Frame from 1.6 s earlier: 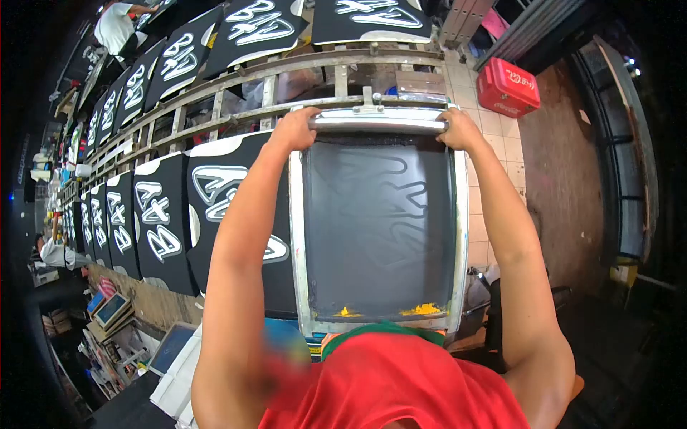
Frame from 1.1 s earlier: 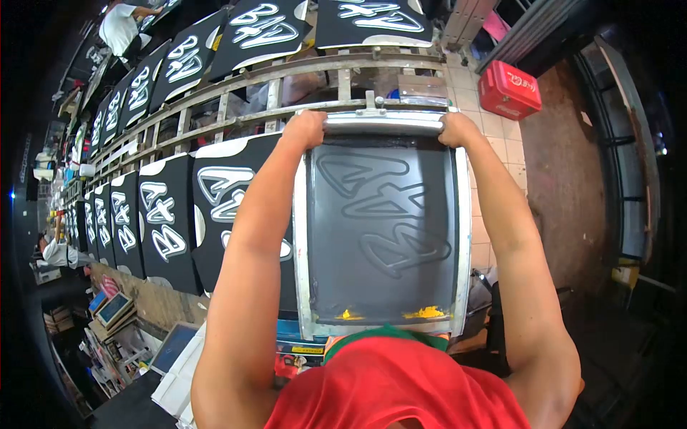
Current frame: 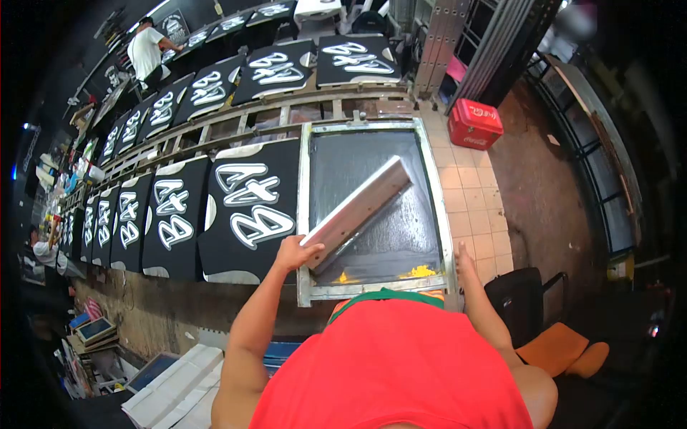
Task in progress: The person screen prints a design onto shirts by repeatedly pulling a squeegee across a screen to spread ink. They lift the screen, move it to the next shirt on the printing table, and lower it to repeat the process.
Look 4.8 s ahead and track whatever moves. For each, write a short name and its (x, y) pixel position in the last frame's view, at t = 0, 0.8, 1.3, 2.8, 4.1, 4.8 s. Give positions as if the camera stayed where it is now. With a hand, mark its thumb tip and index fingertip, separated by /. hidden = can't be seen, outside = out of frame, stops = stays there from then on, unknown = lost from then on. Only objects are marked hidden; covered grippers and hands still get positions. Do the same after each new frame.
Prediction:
metal-framed printing screen: (372, 204) (523, 216) (530, 168) (357, 12) (353, 64) (355, 77)
long metal squeegee: (356, 214) (523, 214) (525, 159) (352, 4) (374, 33) (372, 50)
left hand: (323, 247)/(312, 244) (498, 235)/(487, 235) (513, 179)/(502, 181) (369, 14)/(365, 20) (381, 26)/(386, 33) (381, 42)/(387, 48)
right hand: (457, 239)/(450, 245) (574, 290)/(559, 298) (586, 222)/(577, 236) outside/(406, 9) (311, 34)/(309, 42) (316, 40)/(314, 44)

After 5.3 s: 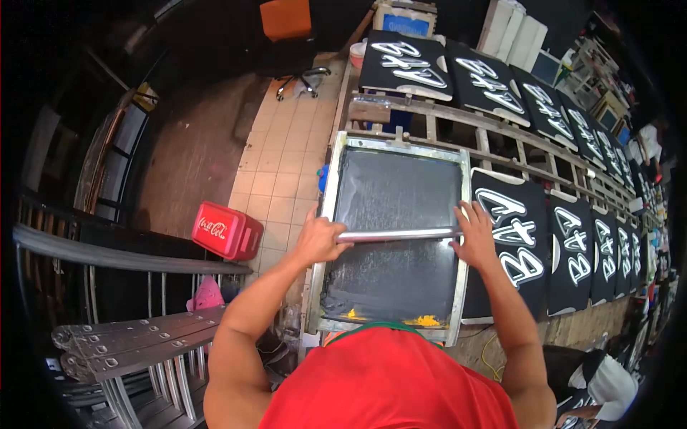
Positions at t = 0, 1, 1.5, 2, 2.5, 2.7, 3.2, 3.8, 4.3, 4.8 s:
long metal squeegee: (397, 235) (397, 192) (382, 280) (410, 238) (400, 199) (404, 172) (395, 262) (404, 180) (400, 244) (397, 250)
left hand: (348, 242)/(339, 234) (338, 186)/(343, 181) (328, 300)/(329, 292) (347, 218)/(355, 213) (349, 180)/(362, 170) (351, 160)/(359, 154) (337, 257)/(347, 244) (351, 172)/(358, 163) (338, 238)/(349, 225) (338, 245)/(347, 231)
right hand: (457, 234)/(459, 207) (449, 200)/(445, 193) (439, 264)/(428, 254) (463, 268)/(460, 256) (444, 233)/(448, 215) (451, 190)/(451, 176) (455, 272)/(445, 260) (455, 186)/(451, 179) (456, 255)/(448, 239) (453, 261)/(447, 245)

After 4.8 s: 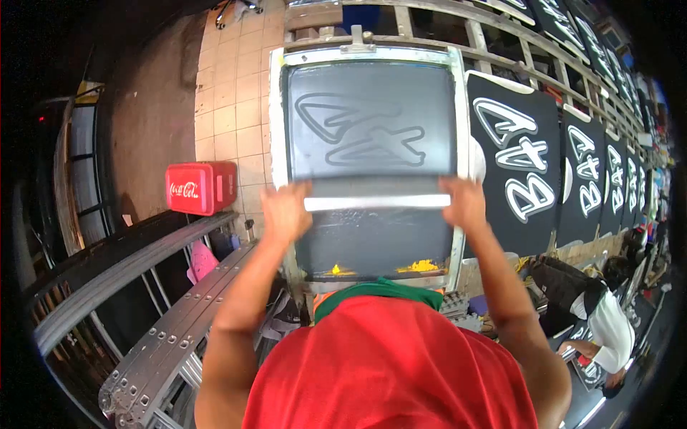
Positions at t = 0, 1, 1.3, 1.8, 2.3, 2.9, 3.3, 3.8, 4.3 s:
metal-framed printing screen: (371, 164) (371, 164) (371, 164) (371, 164) (371, 164) (371, 164) (371, 164) (379, 166) (503, 179)
long metal squeegee: (376, 196) (376, 259) (376, 198) (373, 65) (371, 63) (374, 167) (383, 282) (333, 195) (510, 207)
left hand: (299, 205)/(307, 183) (305, 266)/(311, 245) (292, 201)/(296, 183) (294, 72)/(298, 52) (295, 67)/(302, 49) (295, 171)/(303, 157) (313, 289)/(314, 280) (307, 254)/(299, 244) (479, 255)/(466, 244)
right hand: (450, 200)/(441, 180) (445, 258)/(437, 240) (455, 199)/(450, 185) (437, 80)/(443, 65) (438, 72)/(439, 59) (450, 171)/(443, 158) (448, 282)/(466, 268) (472, 245)/(459, 251) (561, 246)/(546, 253)

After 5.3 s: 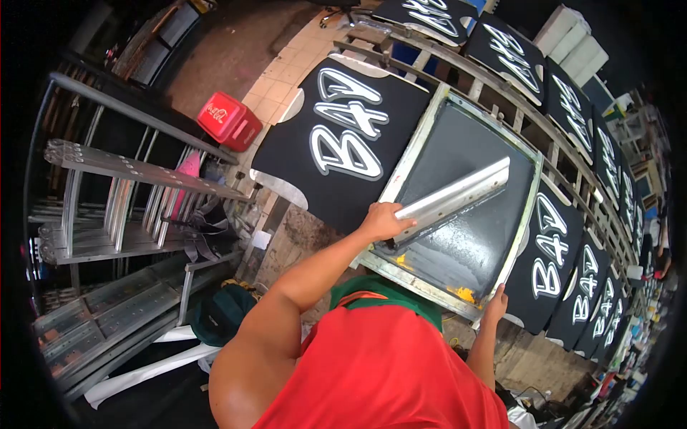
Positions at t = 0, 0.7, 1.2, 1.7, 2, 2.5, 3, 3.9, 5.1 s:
long metal squeegee: (449, 204) (448, 200) (482, 186) (492, 153) (449, 255) (488, 167) (482, 184) (492, 159) (500, 134)
left hand: (415, 220)/(400, 213) (416, 219)/(400, 214) (447, 171)/(446, 159) (452, 123)/(459, 121) (401, 223)/(411, 217) (446, 140)/(453, 135) (436, 155)/(447, 148) (447, 128)/(455, 126) (459, 105)/(468, 100)
right hand: (503, 281)/(495, 289) (498, 277)/(492, 286) (519, 210)/(519, 195) (526, 179)/(522, 169) (491, 281)/(487, 264) (522, 195)/(520, 184) (517, 214)/(516, 200) (527, 187)/(523, 176) (529, 163)/(533, 155)

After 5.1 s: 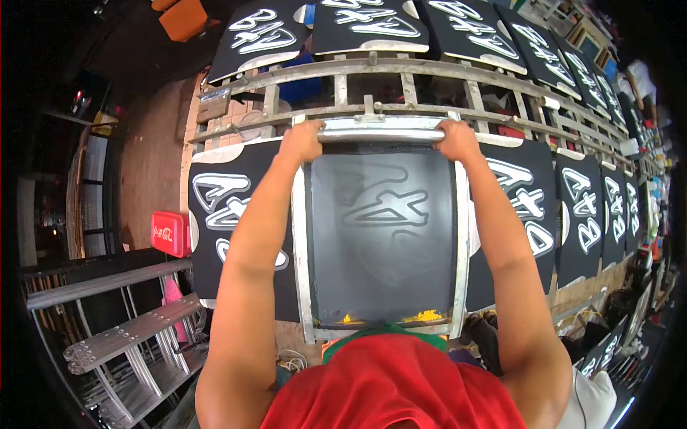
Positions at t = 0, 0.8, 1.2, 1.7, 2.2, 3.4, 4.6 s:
metal-framed printing screen: (381, 223) (381, 223) (381, 223) (389, 236) (479, 236) (513, 229) (526, 216)
long metal squeegee: (381, 135) (382, 166) (382, 310) (354, 257) (462, 249) (515, 236) (526, 276)
left hand: (313, 140)/(322, 123) (314, 170)/(319, 159) (321, 314)/(326, 305) (324, 295)/(313, 285) (427, 297)/(417, 289) (497, 270)/(479, 265) (482, 290)/(488, 271)
right hand: (437, 142)/(438, 127) (447, 169)/(444, 162) (443, 316)/(441, 305) (476, 287)/(466, 292) (540, 297)/(526, 300) (563, 269)/(557, 271) (556, 272)/(554, 260)

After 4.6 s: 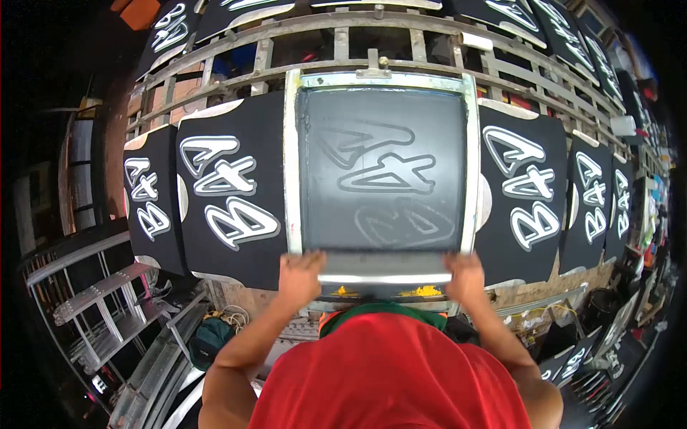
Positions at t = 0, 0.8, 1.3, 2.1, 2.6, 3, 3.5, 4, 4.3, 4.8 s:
long metal squeegee: (383, 268) (385, 282) (387, 123) (389, 107) (384, 281) (388, 104) (384, 97) (388, 124) (383, 265) (358, 247)
left hand: (312, 273)/(322, 253) (312, 275)/(322, 257) (307, 126)/(319, 110) (308, 116)/(319, 100) (313, 281)/(320, 269) (308, 104)/(313, 87) (309, 97)/(316, 77) (308, 127)/(311, 118) (310, 269)/(316, 256) (317, 287)/(303, 274)
right hand: (447, 273)/(444, 254) (449, 283)/(446, 265) (460, 131)/(454, 116) (458, 121)/(451, 108) (453, 285)/(449, 269) (454, 109)/(459, 95) (458, 105)/(455, 88) (461, 130)/(459, 118) (452, 274)/(450, 262) (482, 262)/(468, 262)

